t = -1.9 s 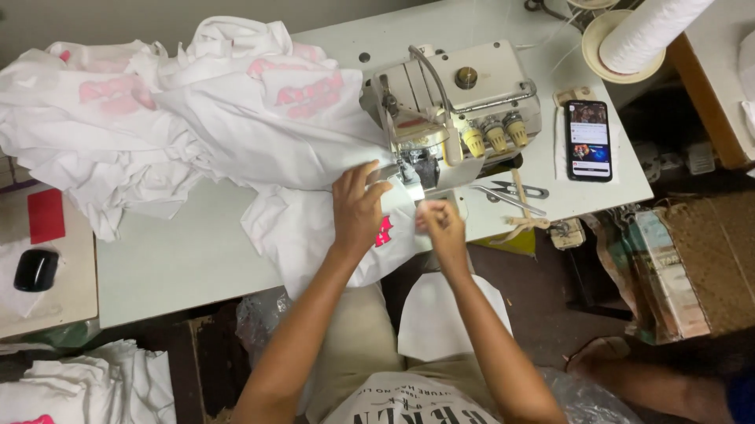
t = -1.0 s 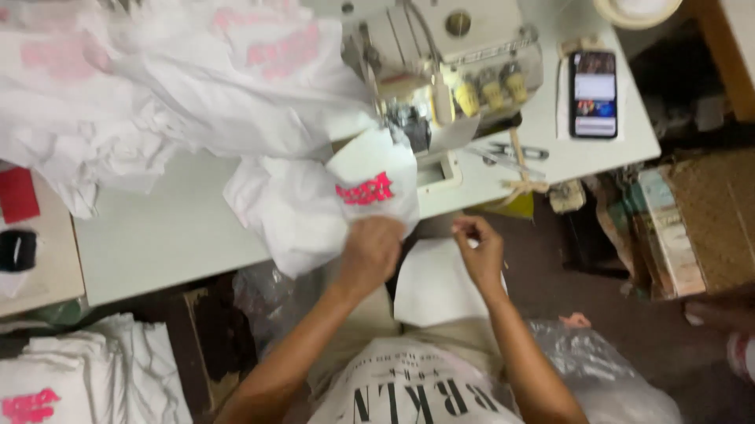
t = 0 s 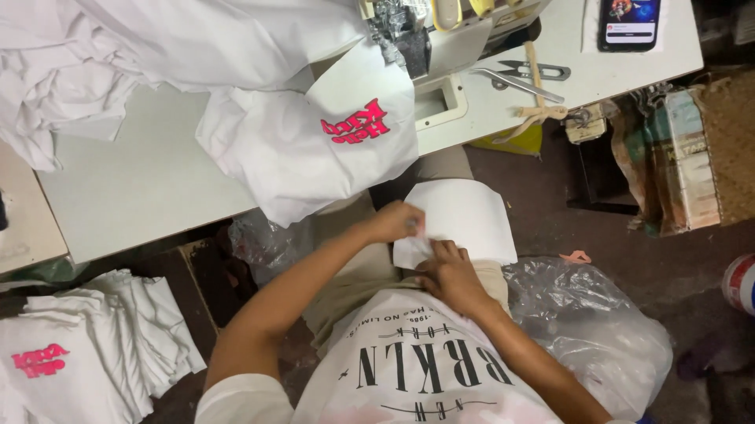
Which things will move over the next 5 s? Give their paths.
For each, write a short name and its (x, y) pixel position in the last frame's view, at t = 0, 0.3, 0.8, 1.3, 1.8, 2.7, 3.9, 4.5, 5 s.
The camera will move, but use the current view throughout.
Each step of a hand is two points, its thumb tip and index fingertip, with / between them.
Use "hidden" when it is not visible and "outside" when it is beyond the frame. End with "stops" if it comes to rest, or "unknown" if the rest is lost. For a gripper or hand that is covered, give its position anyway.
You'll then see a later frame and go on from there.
white fabric panel with pink Hello Kitty print: (356, 125) (356, 125) (351, 133) (346, 141) (74, 176) (414, 202) (366, 126) (375, 121) (325, 81)
plain white fabric panel: (455, 224) (462, 223) (355, 213) (341, 148) outside (430, 217) (365, 125) (371, 126) (339, 120)
left hand: (419, 234)/(422, 230) (434, 185)/(431, 183) (352, 31)/(334, 39) (372, 65)/(355, 68) unknown
right hand: (421, 282)/(417, 272) (527, 214)/(527, 209) (415, 231)/(407, 220) (389, 158)/(395, 154) (374, 222)/(368, 200) (562, 218)/(558, 209) (410, 132)/(410, 132) (414, 124)/(414, 123) (404, 134)/(406, 135)

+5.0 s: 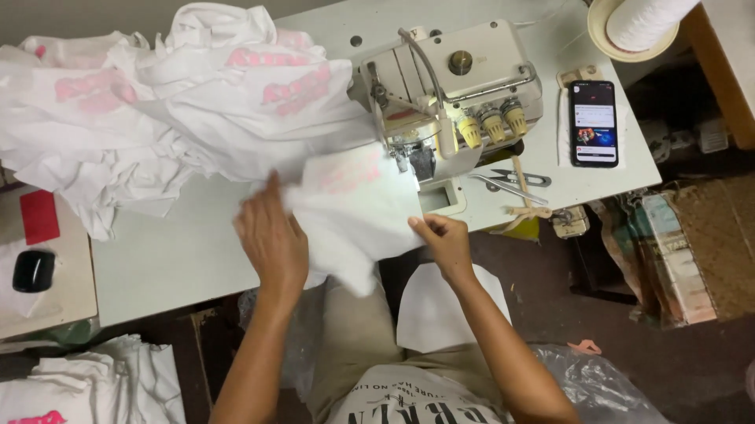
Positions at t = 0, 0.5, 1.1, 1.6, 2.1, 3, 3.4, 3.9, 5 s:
white fabric panel with pink Hello Kitty print: (352, 179) (339, 132) (316, 97) (275, 86) (289, 83) stops
plain white fabric panel: (360, 210) (330, 189) (329, 136) (287, 103) (276, 105) stops
white fabric panel with pink Hello Kitty print: hidden hidden (263, 238) (263, 238) (264, 236) (214, 248) (187, 263) outside (369, 216)
white fabric panel with pink Hello Kitty print: hidden hidden hidden hidden hidden hidden hidden (239, 224) (265, 203)
left hand: (285, 211)/(270, 174) (378, 159)/(367, 128) (311, 146)/(274, 128) (206, 100)/(214, 77) (237, 224)/(231, 219) (263, 204)/(242, 189) (137, 216)/(131, 216) outside (378, 159)/(372, 152)
right hand: (414, 222)/(415, 222) (412, 223)/(409, 224) (430, 216)/(427, 223) (378, 249)/(379, 257) (316, 253)/(314, 244) (295, 249)/(278, 233) (272, 246)/(273, 233) (271, 210)/(292, 204) (420, 248)/(419, 247)

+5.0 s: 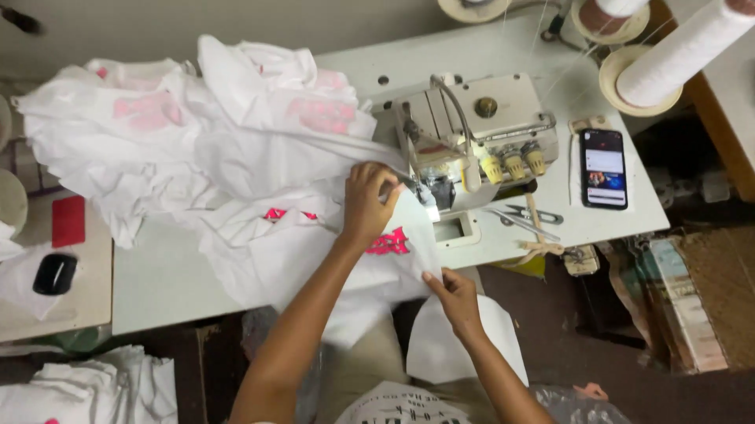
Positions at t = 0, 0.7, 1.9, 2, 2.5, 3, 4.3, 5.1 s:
white fabric panel with pink Hello Kitty print: (387, 244) (385, 241) (385, 241) (385, 241) (394, 251) (361, 336) (397, 238) (374, 202)
plain white fabric panel: (460, 342) (460, 342) (438, 340) (397, 333) (381, 279) (385, 315) (396, 248) (372, 238)
left hand: (397, 190)/(392, 184) (422, 364)/(414, 368) (380, 291)/(387, 292) (354, 264)/(359, 262) (402, 196)/(389, 191) (308, 284)/(310, 285) (429, 220)/(427, 200) (310, 228)/(303, 208)
right hand: (430, 279)/(430, 278) (481, 310)/(482, 306) (493, 363)/(486, 352) (473, 363)/(470, 365) (435, 267)/(440, 261) (473, 350)/(473, 343) (449, 242)/(449, 241) (430, 263)/(430, 264)

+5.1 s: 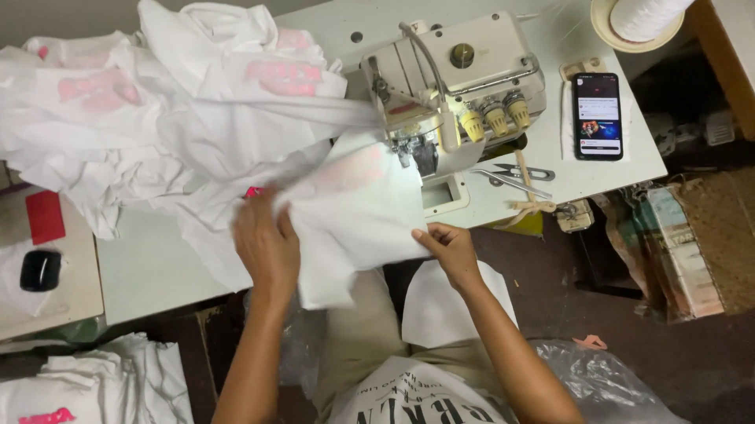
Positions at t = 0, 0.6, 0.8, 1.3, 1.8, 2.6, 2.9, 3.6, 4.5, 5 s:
white fabric panel with pink Hello Kitty print: (352, 174) (345, 148) (338, 126) (329, 104) (292, 76) (304, 92) stops
plain white fabric panel: (354, 212) (341, 201) (335, 185) (334, 140) (277, 93) (289, 116) (289, 116) (289, 116) hidden hidden
white fabric panel with pink Hello Kitty print: (224, 218) (224, 218) (224, 218) (224, 218) (224, 218) (285, 247) (283, 269) (366, 223) (383, 217) (383, 217)
left hand: (283, 207)/(272, 187) (389, 172)/(371, 143) (377, 143)/(361, 112) (317, 134)/(295, 121) (203, 105)/(210, 72) (295, 234)/(300, 218) (300, 232)/(303, 219) (374, 164)/(366, 162) (421, 341)/(421, 337) (410, 337)/(406, 340)
right hand: (416, 232)/(417, 233) (419, 234)/(417, 237) (410, 202)/(407, 207) (423, 199)/(424, 219) (417, 235)/(425, 258) (320, 228)/(323, 222) (316, 223)/(310, 224) (401, 231)/(405, 236) (471, 296)/(473, 281) (455, 327)/(452, 315)

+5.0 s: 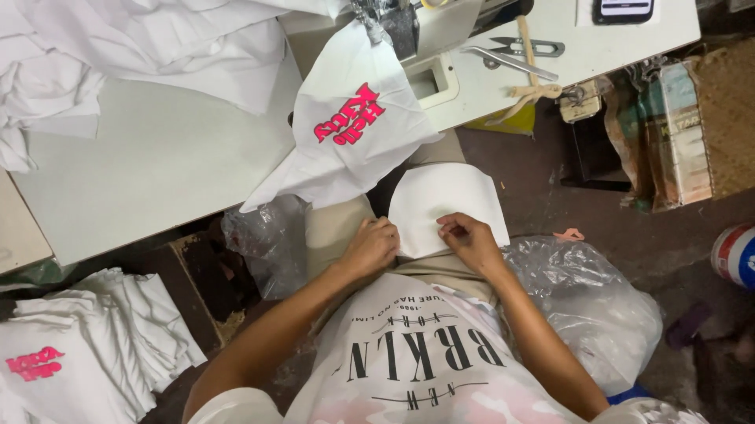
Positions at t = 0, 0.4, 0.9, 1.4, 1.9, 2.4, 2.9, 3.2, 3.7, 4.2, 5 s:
white fabric panel with pink Hello Kitty print: (349, 117) (349, 117) (349, 117) (356, 138) (303, 253) (273, 187) (339, 109) (369, 107) (325, 68) (304, 44) outside
plain white fabric panel: (444, 207) (441, 210) (357, 225) (358, 166) (313, 246) (311, 196) (340, 116) (377, 122) (345, 107) (294, 116) (292, 37)
left hand: (395, 249)/(391, 252) (416, 207)/(420, 199) (308, 125)/(307, 126) (366, 56)/(348, 53) (189, 235)/(200, 243) (182, 38)/(178, 41) (363, 75)/(360, 51) (390, 66)/(382, 38) (338, 98)/(290, 68) (361, 87)/(331, 39) outside
right hand: (442, 236)/(438, 224) (447, 232)/(444, 216) (448, 242)/(450, 225) (413, 136)/(416, 129) (441, 240)/(437, 234) (441, 220)/(456, 218) (393, 106)/(393, 101) (426, 96)/(426, 93) (387, 91)/(387, 96) (406, 153)/(406, 156) (402, 73)/(405, 108)

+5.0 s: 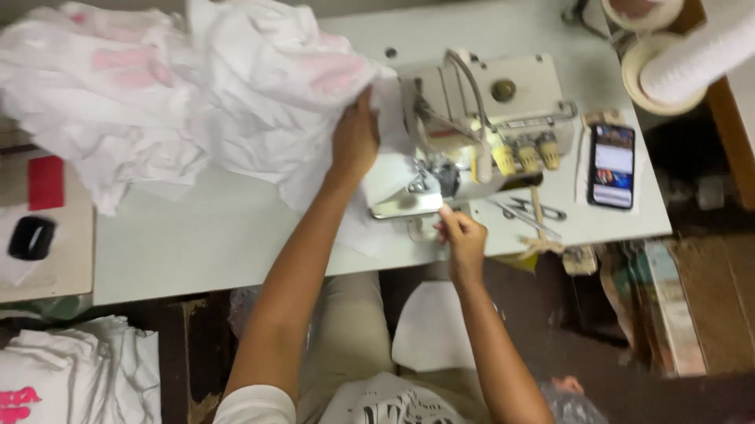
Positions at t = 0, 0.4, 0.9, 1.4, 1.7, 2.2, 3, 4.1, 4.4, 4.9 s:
white fabric panel with pink Hello Kitty print: (330, 71) (330, 71) (326, 50) hidden hidden hidden hidden hidden hidden hidden
white fabric panel with pink Hello Kitty print: (375, 135) (331, 107) (331, 107) (331, 107) (331, 107) (331, 107) (335, 117) (363, 110) stops
plain white fabric panel: (372, 171) (323, 147) (323, 147) (323, 147) (323, 147) (323, 147) (337, 161) (374, 124) stops
bunch of sewn white fabric with pink prints: (271, 88) (261, 87) (292, 103) (249, 80) (249, 69) (228, 30) (206, 78) stops
white fabric panel with pink Hello Kitty print: (21, 403) (21, 403) (21, 403) (21, 403) (21, 403) (21, 403) (21, 403) (21, 403) outside outside
left hand: (374, 111)/(367, 85) (273, 73)/outside (280, 55)/(255, 61) (168, 51)/(158, 45) outside (196, 14)/outside (302, 141)/(324, 122) (252, 176)/(253, 159) (62, 409)/(11, 403) outside
right hand: (443, 209)/(441, 234) (448, 216)/(455, 236) (450, 215)/(453, 235) (449, 211)/(452, 232) (447, 212)/(452, 234) (450, 215)/(453, 238) (451, 217)/(453, 239) (462, 218)/(466, 243) (456, 220)/(460, 236) (454, 224)/(458, 237)

